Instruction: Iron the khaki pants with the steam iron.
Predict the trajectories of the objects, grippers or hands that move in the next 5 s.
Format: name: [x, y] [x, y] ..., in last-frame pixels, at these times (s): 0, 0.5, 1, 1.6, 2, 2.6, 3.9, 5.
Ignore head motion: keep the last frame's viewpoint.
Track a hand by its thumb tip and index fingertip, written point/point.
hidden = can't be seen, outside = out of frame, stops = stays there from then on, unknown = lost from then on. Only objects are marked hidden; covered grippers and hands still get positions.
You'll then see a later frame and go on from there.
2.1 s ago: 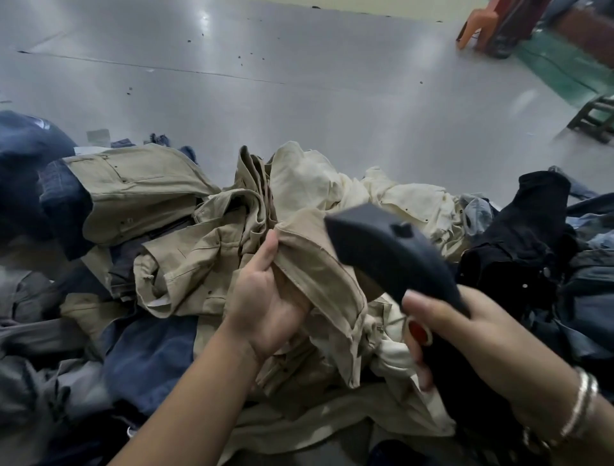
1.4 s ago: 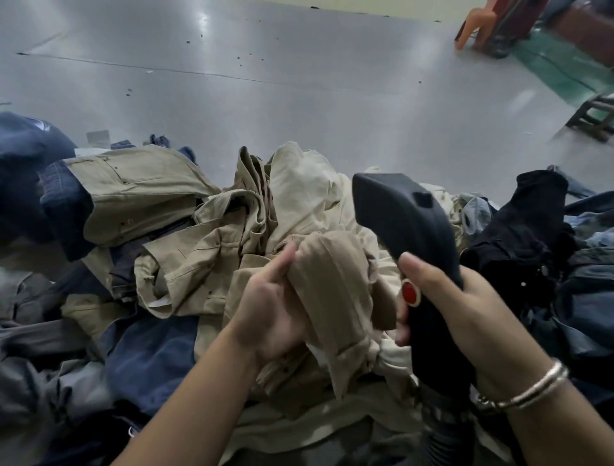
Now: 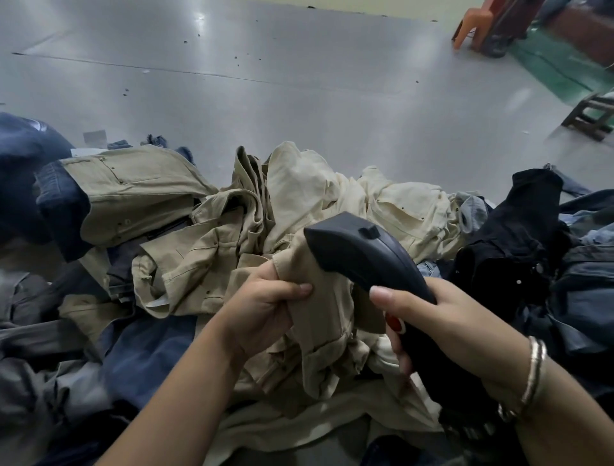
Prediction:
black handheld steam iron with hose: [395, 279] [396, 257] [428, 248] [384, 262] [403, 279] [422, 269] [413, 259] [412, 276]
khaki pants: [319, 312] [334, 313] [340, 301] [325, 307] [307, 285] [308, 279] [333, 307] [303, 289]
left hand: [312, 290]/[331, 257] [342, 279]/[358, 265] [326, 266]/[353, 266] [343, 283]/[361, 271] [300, 256]/[316, 248] [310, 266]/[315, 248] [331, 299]/[356, 275] [274, 232]/[305, 237]
right hand: [361, 299]/[389, 332] [355, 283]/[371, 277] [398, 264]/[384, 261] [347, 277]/[353, 280] [380, 294]/[400, 333] [400, 278]/[411, 333] [359, 269]/[371, 271] [384, 329]/[399, 349]

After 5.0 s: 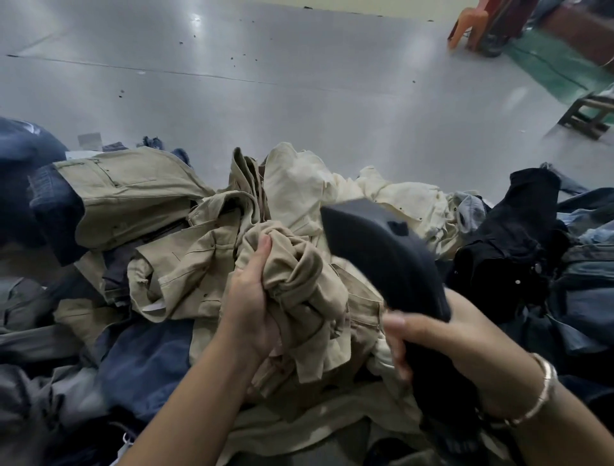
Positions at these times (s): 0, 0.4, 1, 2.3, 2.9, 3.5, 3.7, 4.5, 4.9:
black handheld steam iron with hose: [411, 281] [409, 267] [424, 283] [386, 257] [388, 275] [391, 301] [398, 259] [370, 277] [403, 262]
khaki pants: [300, 293] [315, 316] [301, 311] [330, 340] [301, 307] [304, 321] [308, 319] [308, 312] [301, 302]
left hand: [271, 236]/[303, 240] [302, 266]/[323, 266] [282, 277]/[288, 275] [354, 313]/[352, 291] [299, 267]/[305, 244] [303, 270]/[314, 254] [314, 292]/[324, 277] [306, 289]/[301, 291] [300, 271]/[315, 259]
right hand: [382, 336]/[397, 355] [366, 306]/[398, 316] [407, 337]/[424, 356] [344, 303]/[354, 296] unknown

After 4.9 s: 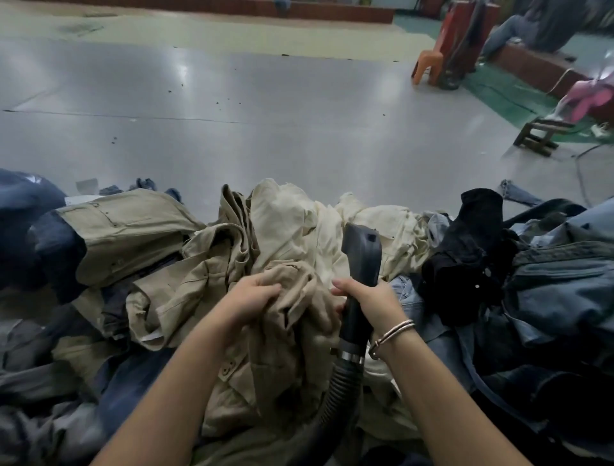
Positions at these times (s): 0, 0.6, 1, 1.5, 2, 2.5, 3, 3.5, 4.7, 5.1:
black handheld steam iron with hose: [363, 272] [394, 324] [363, 298] [331, 301] [352, 281] [355, 289] [392, 276] [386, 308] [410, 267] [417, 271]
khaki pants: [290, 322] [380, 127] [438, 245] stops
khaki pants: [235, 384] [235, 384] [235, 384] [268, 328] [286, 300] [292, 313] [290, 334] [304, 326] [329, 278] [300, 267]
left hand: [281, 287]/[294, 277] [527, 90]/[538, 108] [341, 260]/[353, 255] [285, 343]/[256, 331] [276, 290]/[286, 281] [281, 295]/[276, 293] [207, 326]/[201, 323] [265, 322]/[249, 308] [338, 233]/[344, 233] [230, 307]/[225, 312]
right hand: [330, 281]/[340, 284] [363, 330]/[370, 335] [337, 316]/[347, 318] [308, 314]/[313, 318] [326, 295]/[332, 299] [334, 298]/[338, 303] [363, 289]/[368, 292] [365, 320]/[371, 327] [380, 277]/[385, 283] [385, 282]/[394, 289]

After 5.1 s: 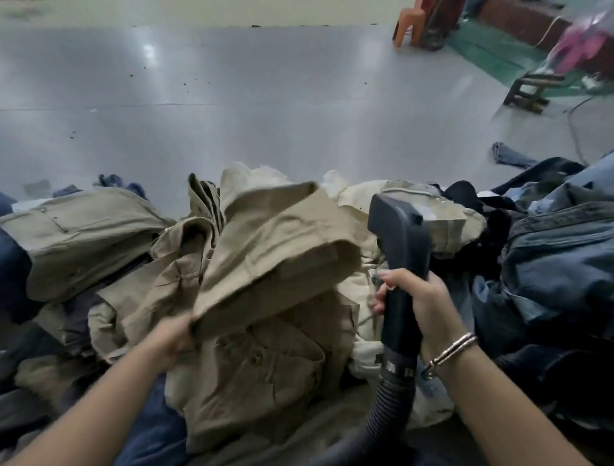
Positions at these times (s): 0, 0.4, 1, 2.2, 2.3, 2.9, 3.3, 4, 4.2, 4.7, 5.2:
black handheld steam iron with hose: [408, 258] [361, 288] [360, 286] [343, 283] [347, 279] [393, 242] [327, 289] [329, 286] [326, 289] [303, 291] [279, 288]
khaki pants: [278, 259] [268, 271] [237, 278] [259, 323] [258, 322] [249, 226] [259, 296] [244, 309] [245, 314] [255, 310] [249, 313]
left hand: [201, 313]/[198, 317] [275, 300]/[259, 263] [130, 314]/[136, 305] [254, 278]/[241, 237] [250, 278]/[248, 247] [238, 272]/[241, 272] [242, 306]/[249, 283] [206, 307]/[205, 300] [197, 310]/[183, 319] [221, 297]/[219, 320] [202, 295]/[203, 301]
right hand: [370, 274]/[381, 281] [337, 310]/[348, 309] [335, 307]/[344, 307] [319, 305]/[330, 303] [322, 300]/[332, 299] [356, 263]/[359, 267] [308, 312]/[318, 309] [308, 308]/[318, 307] [306, 312]/[314, 311] [278, 321]/[288, 305] [256, 317]/[269, 305]

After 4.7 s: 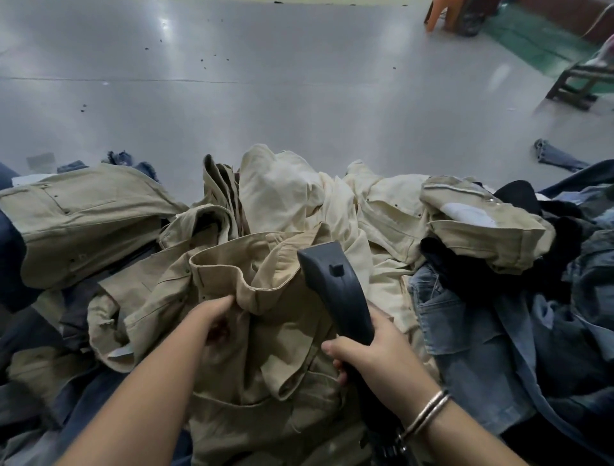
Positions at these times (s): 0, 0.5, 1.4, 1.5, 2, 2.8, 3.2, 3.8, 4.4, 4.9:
black handheld steam iron with hose: [349, 309] [319, 304] [390, 260] [405, 252] [442, 251] [377, 276] [380, 361] [388, 334] [444, 285] [414, 320]
khaki pants: [273, 312] [266, 316] [293, 327] [306, 332] [331, 338] [306, 321] [265, 344] [273, 323] [262, 325] [283, 348]
left hand: [237, 296]/[232, 320] [216, 293]/[216, 299] [237, 323]/[294, 300] [277, 309]/[322, 307] [307, 337]/[350, 322] [241, 270]/[260, 273] [177, 247]/[191, 241] [190, 247]/[208, 224] [191, 234]/[224, 230] [271, 281]/[291, 262]
right hand: [319, 348]/[327, 324] [290, 340]/[304, 324] [342, 287]/[353, 272] [350, 284]/[365, 271] [381, 283]/[402, 276] [339, 287]/[347, 283] outside/[373, 430] [372, 435]/[368, 421] [472, 323]/[395, 335] [434, 408]/[399, 410]

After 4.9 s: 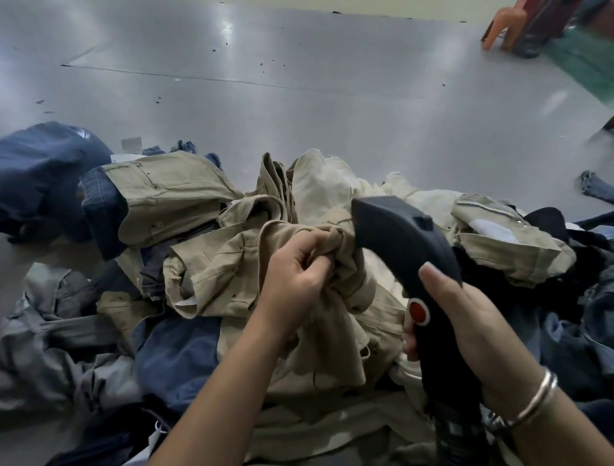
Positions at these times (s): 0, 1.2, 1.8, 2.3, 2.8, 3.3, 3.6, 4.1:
black handheld steam iron with hose: [427, 269] [441, 247] [474, 257] [450, 293] [433, 311] [416, 306] [427, 293] [424, 307]
khaki pants: [331, 298] [366, 310] [352, 312] [342, 323] [316, 321] [317, 326] [325, 327] [316, 319]
left hand: [328, 252]/[345, 240] [371, 297]/[389, 279] [355, 272]/[352, 252] [355, 297]/[364, 264] [321, 279]/[334, 250] [325, 281]/[335, 259] [332, 304]/[357, 274] [316, 278]/[327, 249]
right hand: [431, 297]/[411, 330] [395, 272]/[406, 271] [420, 309]/[437, 293] [429, 348]/[432, 334] [419, 375]/[420, 367] [400, 368]/[404, 352] [408, 351]/[420, 357] [419, 371]/[423, 369]

